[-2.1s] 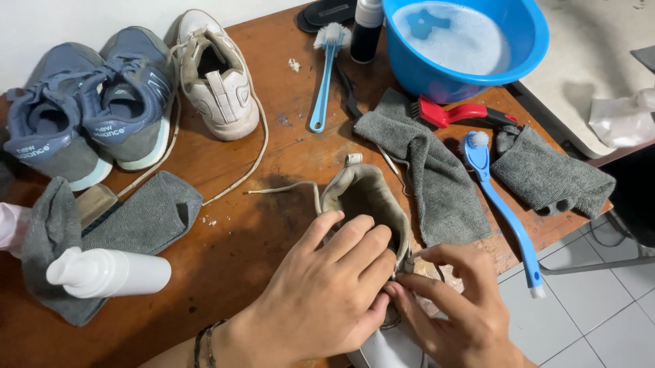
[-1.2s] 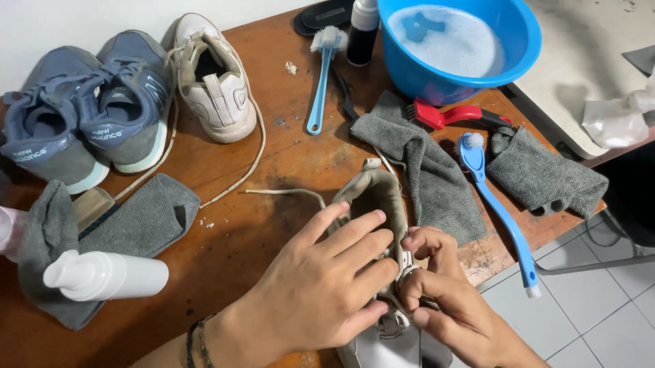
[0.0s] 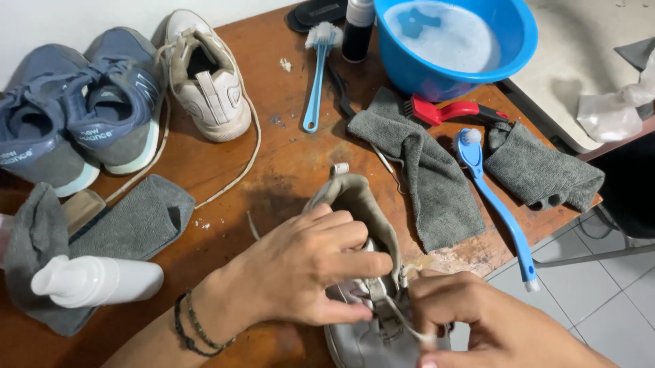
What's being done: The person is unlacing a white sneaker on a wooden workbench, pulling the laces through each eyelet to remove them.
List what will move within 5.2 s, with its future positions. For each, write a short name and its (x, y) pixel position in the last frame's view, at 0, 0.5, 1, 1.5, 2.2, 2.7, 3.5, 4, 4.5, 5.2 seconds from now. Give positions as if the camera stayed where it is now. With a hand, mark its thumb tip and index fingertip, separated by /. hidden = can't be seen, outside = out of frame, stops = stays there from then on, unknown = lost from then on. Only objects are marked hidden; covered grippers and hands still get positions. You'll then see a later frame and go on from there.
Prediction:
white sneaker: (368, 274) (375, 262) (396, 259) (375, 250) (363, 240) (366, 240) (364, 239) (376, 242) (375, 240) (380, 241)
off-white shoelace: (401, 317) (399, 289) (410, 301) (397, 261) (385, 250) (392, 254) (381, 249) (409, 269) (401, 249) (406, 250)
left hand: (371, 319)/(371, 272) (360, 287)/(352, 239) (368, 281)/(386, 248) (380, 291)/(366, 234) (373, 269)/(356, 243) (372, 274)/(359, 236) (358, 254)/(356, 229) (382, 279)/(368, 239) (372, 242)/(355, 233) (389, 252)/(383, 243)
right hand: (419, 357)/(432, 344) (420, 295)/(395, 304) (426, 323)/(429, 335) (404, 314)/(431, 321) (373, 268)/(407, 273) (397, 282)/(422, 293) (370, 278)/(397, 287) (432, 297)/(459, 309) (395, 279)/(403, 281) (408, 274)/(413, 286)

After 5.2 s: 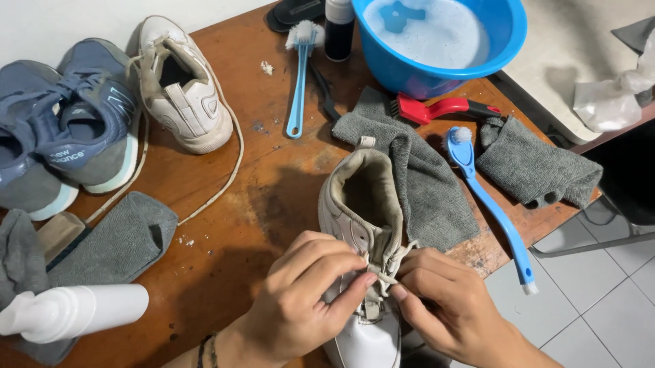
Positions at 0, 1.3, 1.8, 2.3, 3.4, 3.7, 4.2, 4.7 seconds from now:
white sneaker: (364, 256) (357, 255) (398, 269) (445, 284) (348, 224) (343, 226) (365, 234) (326, 233)
off-white shoelace: (383, 275) (375, 279) hidden hidden (323, 275) stops
left hand: (372, 270)/(365, 260) (359, 261)/(349, 199) unknown
right hand: (396, 289)/(402, 300) (393, 273)/(403, 212) unknown

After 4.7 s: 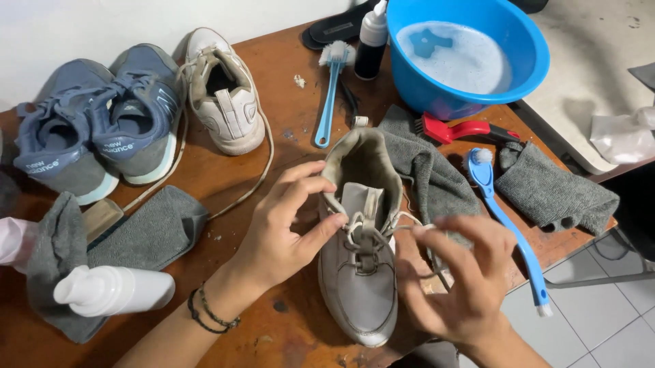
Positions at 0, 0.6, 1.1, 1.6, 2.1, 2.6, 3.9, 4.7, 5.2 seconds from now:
white sneaker: (360, 235) (357, 231) (359, 231) (355, 230) (357, 230) (356, 228) (352, 229) (352, 227) (335, 225)
off-white shoelace: (368, 239) (350, 234) (349, 237) (349, 232) (350, 229) (351, 235) (344, 229) (380, 246) (428, 229)
left hand: (343, 219)/(332, 189) (340, 221)/(339, 202) (340, 223)/(348, 201) (339, 221)/(347, 203) (344, 221)/(350, 200) (343, 213)/(348, 214) (326, 209)/(329, 209) (349, 222)/(350, 216) (319, 214)/(322, 215)
right hand: (401, 261)/(411, 239) (359, 236)/(359, 230) (362, 236)/(354, 230) (358, 241)/(351, 235) (352, 238)/(357, 229) (363, 231)/(360, 226) (343, 232)/(345, 231) (372, 245)/(385, 227) (536, 207)/(533, 208)

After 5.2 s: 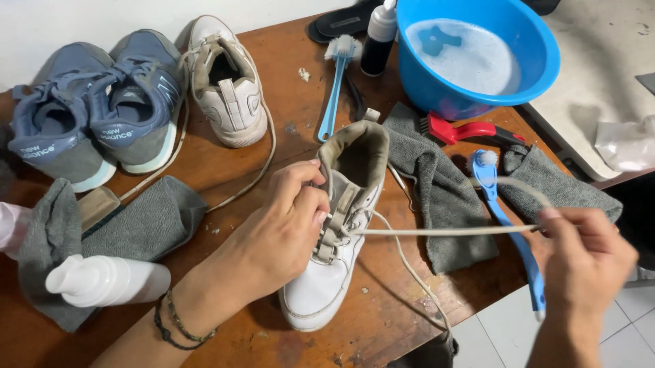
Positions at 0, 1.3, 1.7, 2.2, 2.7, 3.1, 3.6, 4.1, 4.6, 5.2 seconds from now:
white sneaker: (338, 225) (367, 230) (368, 230) (370, 234) (368, 232) (374, 236) (378, 232) (381, 244) (410, 236) (395, 232)
off-white shoelace: (430, 232) (378, 248) (379, 252) (386, 260) (383, 253) (371, 261) (387, 239) (372, 258) (357, 256) (399, 253)
left hand: (321, 213)/(325, 214) (365, 243)/(359, 229) (359, 249)/(358, 261) (373, 299)/(364, 308) (371, 276)/(357, 283) (387, 319)/(343, 292) (353, 247)/(356, 257) (343, 302)/(327, 305) outside/(261, 343) (389, 270)/(379, 273)
right hand: (540, 214)/(537, 215) (361, 267)/(366, 200) (365, 264)/(374, 200) (369, 265)/(379, 203) (363, 271)/(376, 200) (369, 270)/(394, 188) (436, 214)/(409, 208) (420, 225)/(405, 219) (445, 196)/(431, 195) (430, 251)/(447, 244)

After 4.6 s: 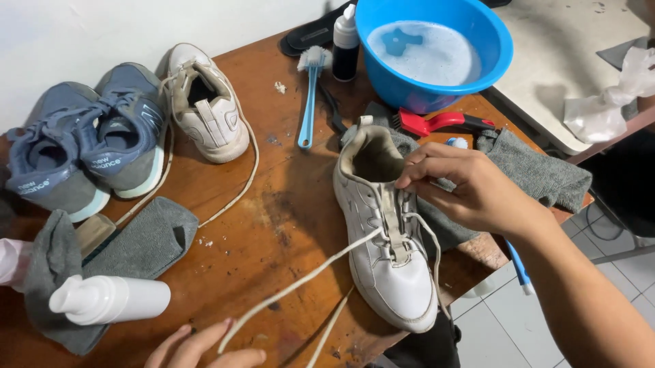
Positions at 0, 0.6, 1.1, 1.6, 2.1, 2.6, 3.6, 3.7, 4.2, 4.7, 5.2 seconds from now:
white sneaker: (385, 227) (372, 226) (375, 224) (378, 223) (374, 230) (380, 226) (373, 228) (370, 226) (366, 230) (363, 229) (360, 229)
off-white shoelace: (343, 254) (376, 245) (384, 235) (384, 235) (384, 235) (384, 235) (387, 241) (386, 240) (368, 242) (365, 259) (365, 259)
left hand: outside/(260, 346) (370, 262)/(360, 265) (371, 203)/(372, 202) (347, 202)/(344, 227) (289, 205)/(299, 233) (341, 241)/(366, 216) (351, 245)/(351, 244) (342, 236)/(352, 229) (348, 233)/(357, 235) (347, 231)/(360, 227) (352, 234)/(356, 232)
right hand: (412, 187)/(400, 187) (410, 240)/(424, 232) (426, 223)/(391, 203) (412, 218)/(402, 209) (435, 220)/(426, 213) (437, 241)/(422, 218) (411, 246)/(411, 236) (407, 254)/(413, 241) (359, 251)/(367, 247) (377, 272)/(378, 269) (364, 301)/(378, 306)

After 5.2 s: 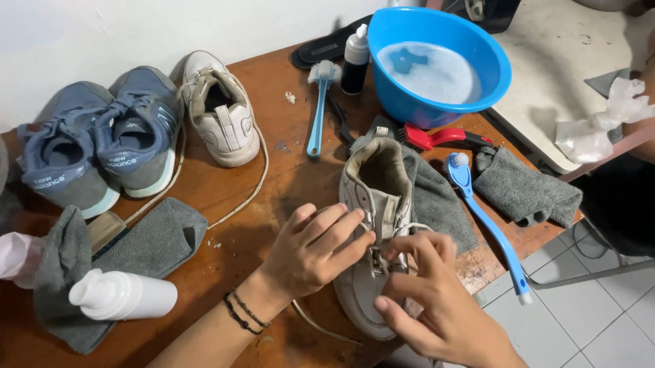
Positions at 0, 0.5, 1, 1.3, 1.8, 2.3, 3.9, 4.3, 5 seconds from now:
white sneaker: (375, 233) (373, 228) (371, 231) (372, 232) (375, 234) (375, 233) (387, 227) (380, 229) (376, 227)
off-white shoelace: (381, 261) (378, 261) (377, 262) (374, 246) (383, 282) (353, 278) (381, 260) (395, 242) (396, 283)
left hand: (367, 237)/(370, 235) (365, 244)/(372, 236) (364, 242)/(363, 239) (357, 240)/(367, 239) (371, 247)/(373, 245) (370, 255)/(372, 244) (376, 246)/(377, 247) (371, 255)/(378, 246) (368, 254)/(368, 225)
right hand: (378, 301)/(389, 308) (364, 333)/(395, 351) (351, 264)/(387, 273) (364, 252)/(384, 270) (374, 360)/(417, 366) (328, 278)/(383, 286) (379, 326)/(414, 330) (365, 264)/(384, 282) outside/(395, 345)

